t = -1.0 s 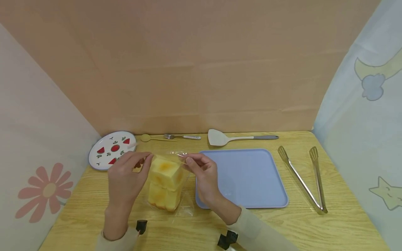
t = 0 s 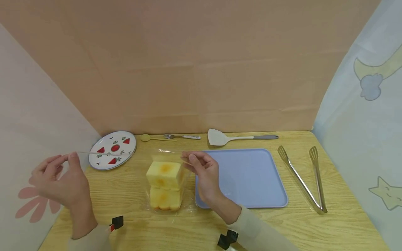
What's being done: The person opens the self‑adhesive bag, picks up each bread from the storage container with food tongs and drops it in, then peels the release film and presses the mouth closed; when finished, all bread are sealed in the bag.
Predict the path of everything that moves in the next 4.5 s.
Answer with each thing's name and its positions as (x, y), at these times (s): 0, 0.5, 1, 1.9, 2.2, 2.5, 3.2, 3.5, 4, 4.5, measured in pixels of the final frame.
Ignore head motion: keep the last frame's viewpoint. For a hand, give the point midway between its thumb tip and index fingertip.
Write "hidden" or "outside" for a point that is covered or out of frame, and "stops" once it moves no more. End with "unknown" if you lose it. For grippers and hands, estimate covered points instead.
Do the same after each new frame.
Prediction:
thin clear release film strip: (106, 154) (104, 165) (113, 172) hidden hidden hidden hidden hidden hidden hidden
left hand: (67, 155) (96, 161) (110, 173) (85, 160) (105, 155) (121, 154) (141, 159) (137, 159) (138, 158) (134, 157)

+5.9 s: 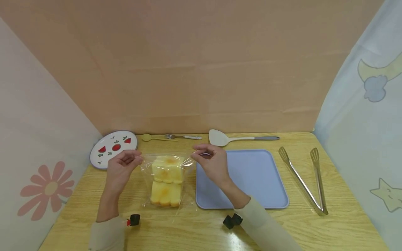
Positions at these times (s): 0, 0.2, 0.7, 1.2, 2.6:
right hand: (194, 153) (195, 153) (195, 154) (194, 154) (204, 148)

